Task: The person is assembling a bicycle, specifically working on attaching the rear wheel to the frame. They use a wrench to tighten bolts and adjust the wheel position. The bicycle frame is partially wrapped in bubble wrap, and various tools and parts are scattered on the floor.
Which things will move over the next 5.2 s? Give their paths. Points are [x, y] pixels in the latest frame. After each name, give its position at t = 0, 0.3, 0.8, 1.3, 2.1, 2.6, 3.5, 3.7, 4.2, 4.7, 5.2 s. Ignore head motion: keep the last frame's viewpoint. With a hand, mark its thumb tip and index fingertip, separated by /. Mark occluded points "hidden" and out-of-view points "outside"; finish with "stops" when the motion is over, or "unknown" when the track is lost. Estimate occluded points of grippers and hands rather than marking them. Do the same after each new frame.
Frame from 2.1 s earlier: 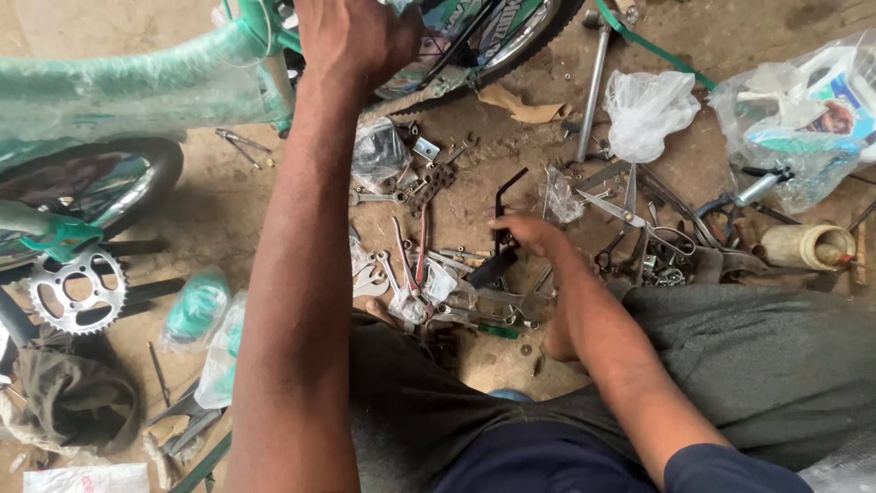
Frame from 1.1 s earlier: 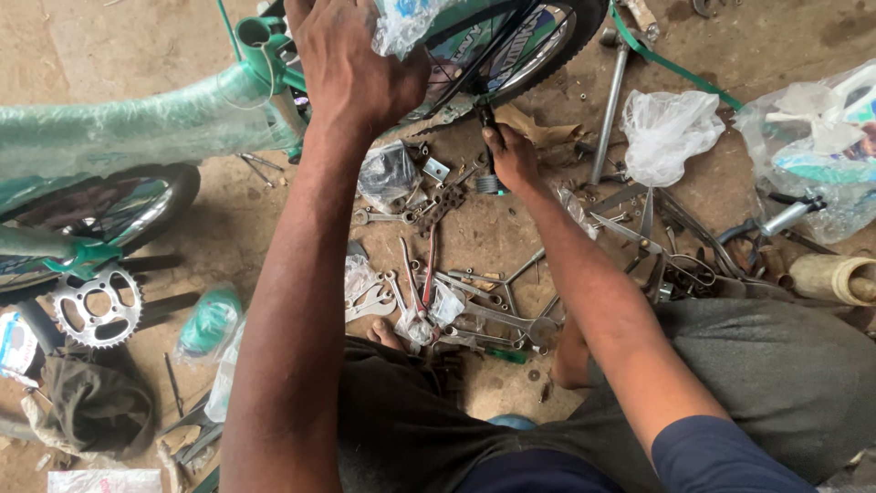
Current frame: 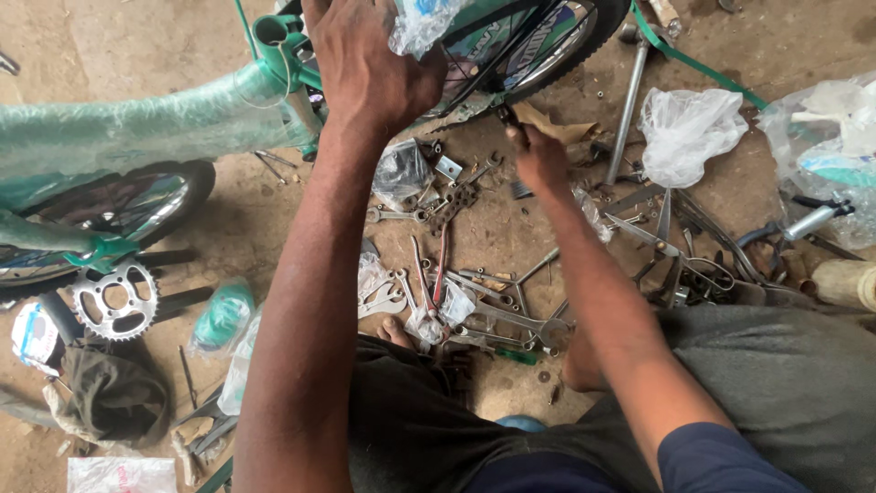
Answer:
green bicycle in bubble wrap: [290, 105] [289, 105] [293, 110] [289, 103] [293, 107] [291, 110] [299, 112] [298, 107] [306, 114] [312, 92] [302, 116]
black training wheel with bracket: [520, 157] [506, 159] [504, 166] [501, 154] [511, 159] stops
left hand: [420, 42]/outside [424, 38]/outside [429, 40]/outside [427, 48]/outside [429, 50]/outside [429, 51]/[414, 2] [433, 51]/outside [437, 45]/outside [453, 42]/[422, 9] [488, 106]/[483, 79] [487, 113]/[484, 106]
right hand: [511, 133]/[513, 133] [498, 131]/[502, 131] [499, 132]/[501, 130] [500, 130]/[501, 128] [530, 83]/[532, 81] [526, 80]/[529, 78] [553, 39]/[539, 69] [550, 41]/[535, 67] [547, 46]/[535, 61] [562, 8]/outside [595, 30]/[562, 46]

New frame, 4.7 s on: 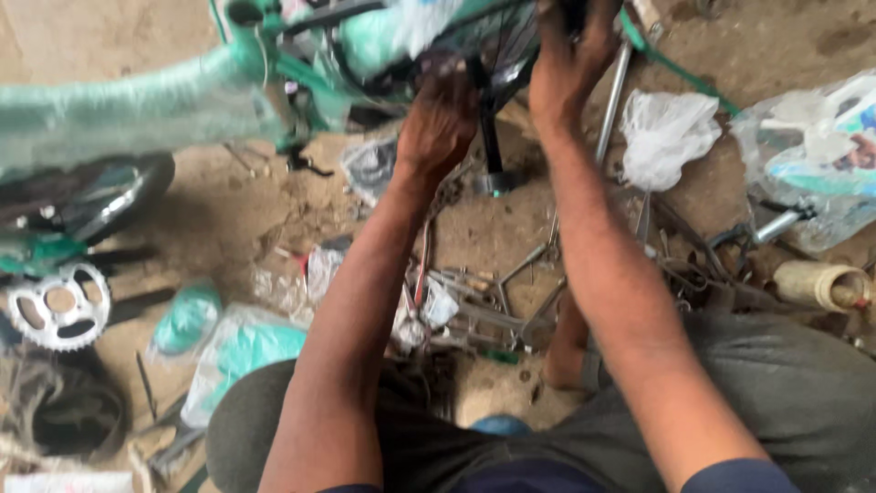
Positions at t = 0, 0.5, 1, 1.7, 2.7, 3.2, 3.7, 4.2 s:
green bicycle in bubble wrap: [278, 93] [267, 115] [281, 111] [277, 100] [269, 90] [274, 96] [275, 106] [272, 104]
left hand: [464, 111]/[459, 82] [462, 116]/[460, 109] [475, 121]/[473, 124] [482, 118]/[481, 116] [461, 111]/[456, 107] [474, 114]/[472, 104] [478, 112]/[476, 104] [469, 105]/[465, 108]
right hand: [539, 16]/[559, 1] [571, 40]/[538, 53] [580, 45]/[542, 63] [593, 49]/[555, 62] [547, 5]/[539, 39] [555, 14]/[547, 52] [550, 38]/[544, 43] [584, 25]/[563, 12]

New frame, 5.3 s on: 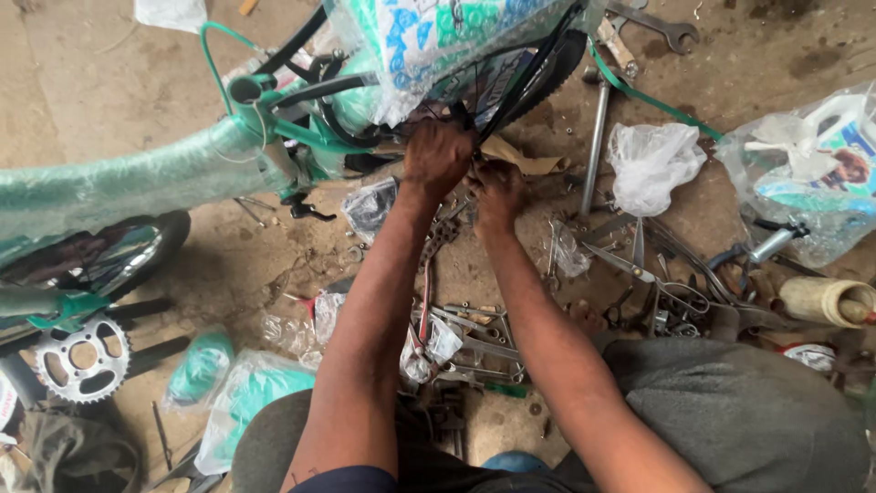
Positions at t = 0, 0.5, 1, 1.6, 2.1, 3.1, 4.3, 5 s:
green bicycle in bubble wrap: [278, 153] [272, 153] [275, 155] [276, 153] [273, 150] [286, 156] [269, 161] [255, 153]
left hand: [463, 143]/[464, 145] [461, 145]/[466, 142] [461, 142]/[463, 146] [467, 146]/[466, 144] [470, 149]/[465, 146] [478, 148]/[472, 148] [471, 147]/[472, 137] [332, 70]/[302, 7]
right hand: [480, 166]/[487, 162] [474, 161]/[483, 152] [476, 156]/[476, 150] [478, 156]/[475, 153] [492, 147]/[476, 133] [468, 163]/[480, 162] [506, 203]/[524, 196] [483, 210]/[514, 190]

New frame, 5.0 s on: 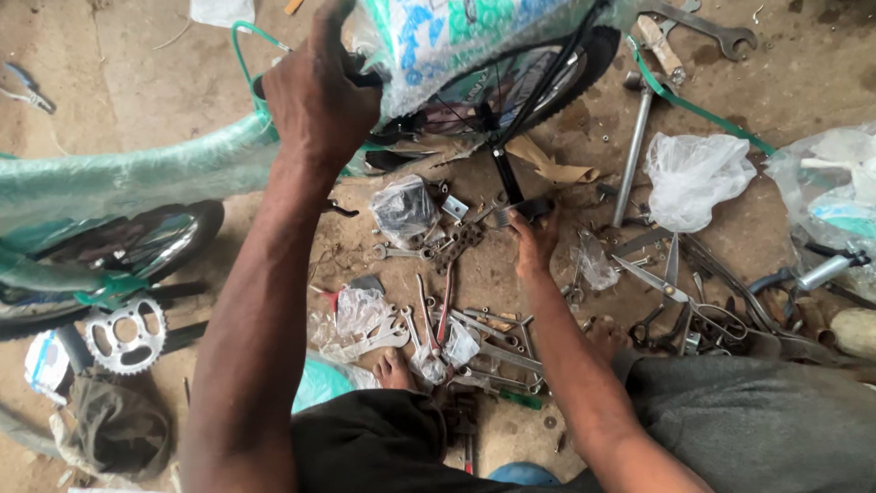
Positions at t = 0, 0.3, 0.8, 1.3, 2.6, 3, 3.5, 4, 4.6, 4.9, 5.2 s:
green bicycle in bubble wrap: [290, 148] [291, 139] [294, 131] [294, 130] hidden hidden hidden hidden [298, 127] [303, 123] [307, 122]
black training wheel with bracket: [513, 189] [511, 163] [511, 157] stops
silver ring wrench: [486, 329] [486, 329] [486, 329] [486, 329] [486, 329] [486, 329] [487, 334] [488, 339] [515, 204] [471, 170] [470, 144]
left hand: [370, 68]/[344, 6] [361, 45]/[343, 3] [370, 65]/[359, 18] [372, 40]/[368, 27] unknown
right hand: [514, 215]/[548, 198] [519, 184]/[544, 167] [522, 172]/[559, 153] [486, 132]/[493, 116] [490, 130]/[493, 106] [496, 123]/[503, 110] [475, 312]/[467, 302] [468, 323]/[474, 311] [516, 209]/[513, 223] [488, 156]/[477, 157] [482, 148]/[467, 148]

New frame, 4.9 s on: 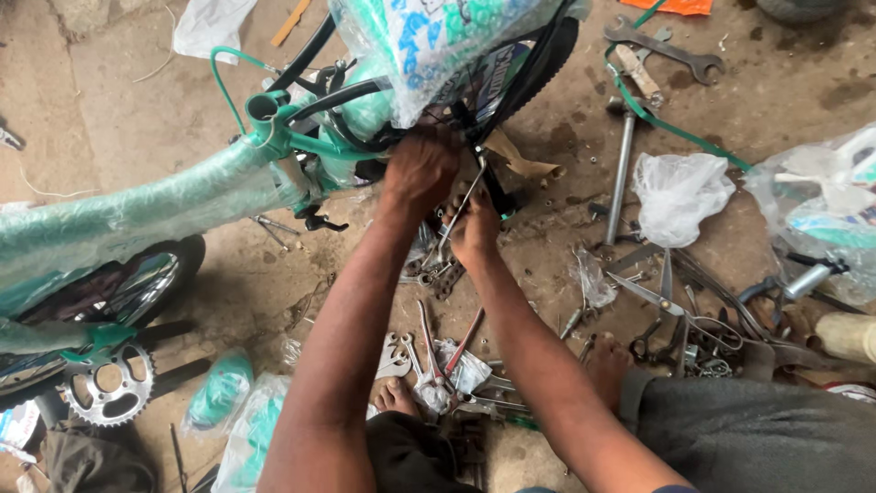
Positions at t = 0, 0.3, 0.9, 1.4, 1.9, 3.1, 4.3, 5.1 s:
silver ring wrench: [463, 205] [460, 180] [496, 156] [533, 152] [529, 148] [532, 150] [518, 146] [547, 120]
left hand: [449, 151]/[447, 142] [456, 149]/[451, 155] [454, 152]/[451, 153] [482, 163]/[457, 143] [477, 150]/[462, 142] [478, 164]/[466, 158] [476, 149]/[475, 148] [481, 156]/[466, 145]
right hand: [476, 186]/[466, 188] [470, 179]/[455, 179] [485, 165]/[489, 152] [528, 141]/[521, 146] [535, 135]/[526, 137] [518, 147]/[515, 149] [504, 148]/[502, 148] [537, 139]/[533, 136]

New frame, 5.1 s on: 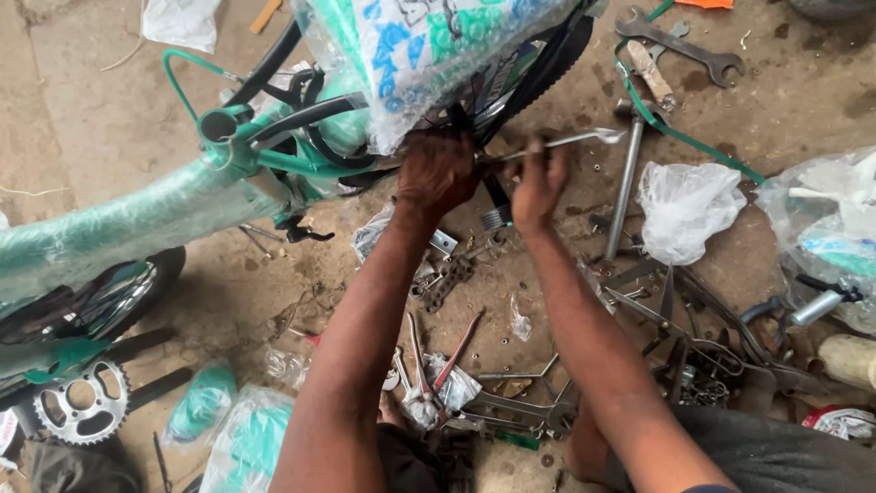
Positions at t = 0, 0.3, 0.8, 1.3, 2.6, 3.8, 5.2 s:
green bicycle in bubble wrap: [267, 181] [267, 182] [271, 247] [276, 246] [277, 232] [278, 242] [280, 232]
silver ring wrench: [552, 144] [554, 138] [558, 252] [513, 272] [511, 259] [567, 273] [555, 252]
left hand: [479, 165]/[464, 152] [485, 165]/[459, 157] [478, 251]/[469, 252] [485, 266]/[473, 271] [481, 261]/[471, 252] [485, 262]/[480, 253] [484, 252]/[480, 254]
right hand: [540, 150]/[536, 146] [537, 138]/[528, 140] [540, 245]/[534, 241] [534, 252]/[526, 252] [541, 249]/[534, 249] [553, 263]/[548, 262] [569, 241]/[557, 246]

